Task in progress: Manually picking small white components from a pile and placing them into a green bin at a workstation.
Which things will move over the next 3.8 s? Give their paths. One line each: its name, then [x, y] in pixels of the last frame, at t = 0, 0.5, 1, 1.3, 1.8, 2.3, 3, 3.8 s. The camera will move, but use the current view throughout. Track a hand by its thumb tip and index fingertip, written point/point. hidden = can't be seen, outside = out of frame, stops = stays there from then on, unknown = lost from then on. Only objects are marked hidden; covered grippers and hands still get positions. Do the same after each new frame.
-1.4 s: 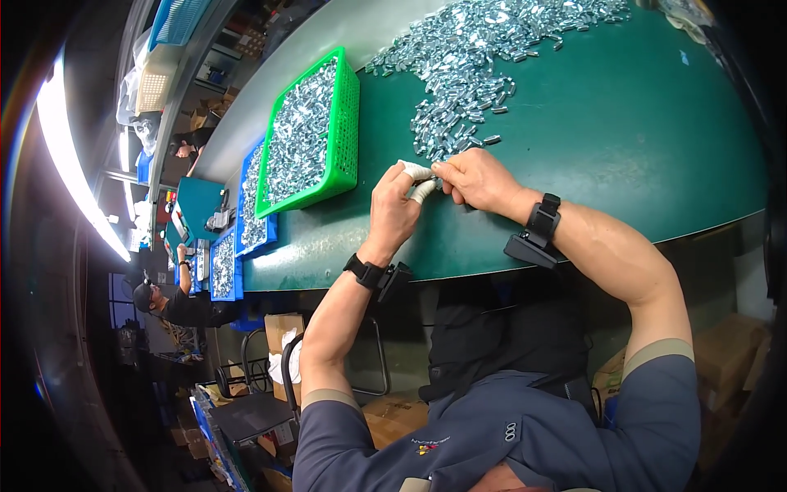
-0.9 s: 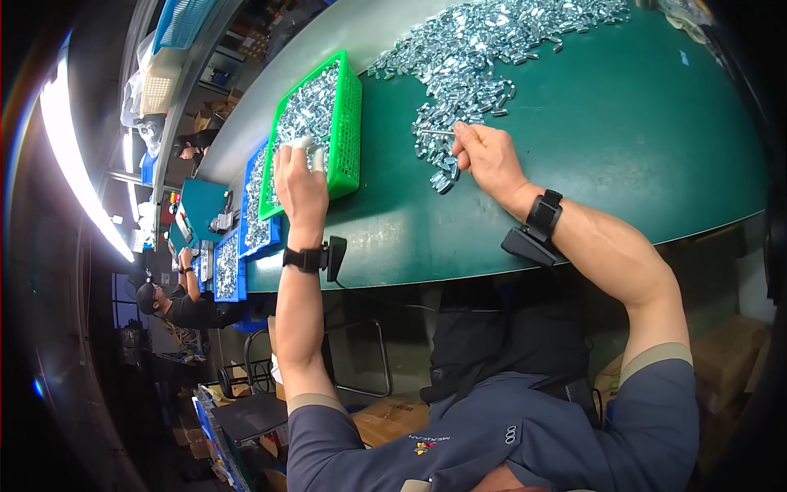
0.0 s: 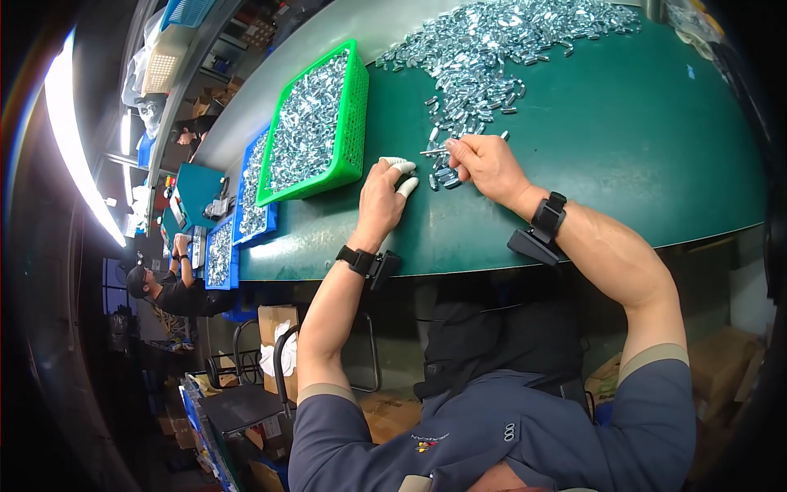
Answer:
thin metal rod tool: [437, 151] [428, 185] [437, 180] [441, 190] [443, 177] [445, 154] [436, 176] [447, 180]
small silver metal sleeve: hidden [413, 188] [427, 187] [438, 193] [429, 187] hidden hidden hidden
small silver metal sleeve: hidden hidden hidden hidden hidden hidden [421, 181] [438, 187]
left hand: [412, 181]/[410, 162] [407, 173]/[413, 170] [421, 188]/[421, 182] [435, 196]/[432, 190] [422, 190]/[419, 185] [418, 182]/[411, 163] [420, 190]/[416, 182] [432, 195]/[431, 186]
right hand: [448, 140]/[456, 167] [435, 174]/[451, 192] [441, 165]/[454, 189] [438, 177]/[459, 202] [446, 162]/[461, 190] [456, 137]/[462, 168] [447, 164]/[459, 184] [449, 167]/[461, 187]

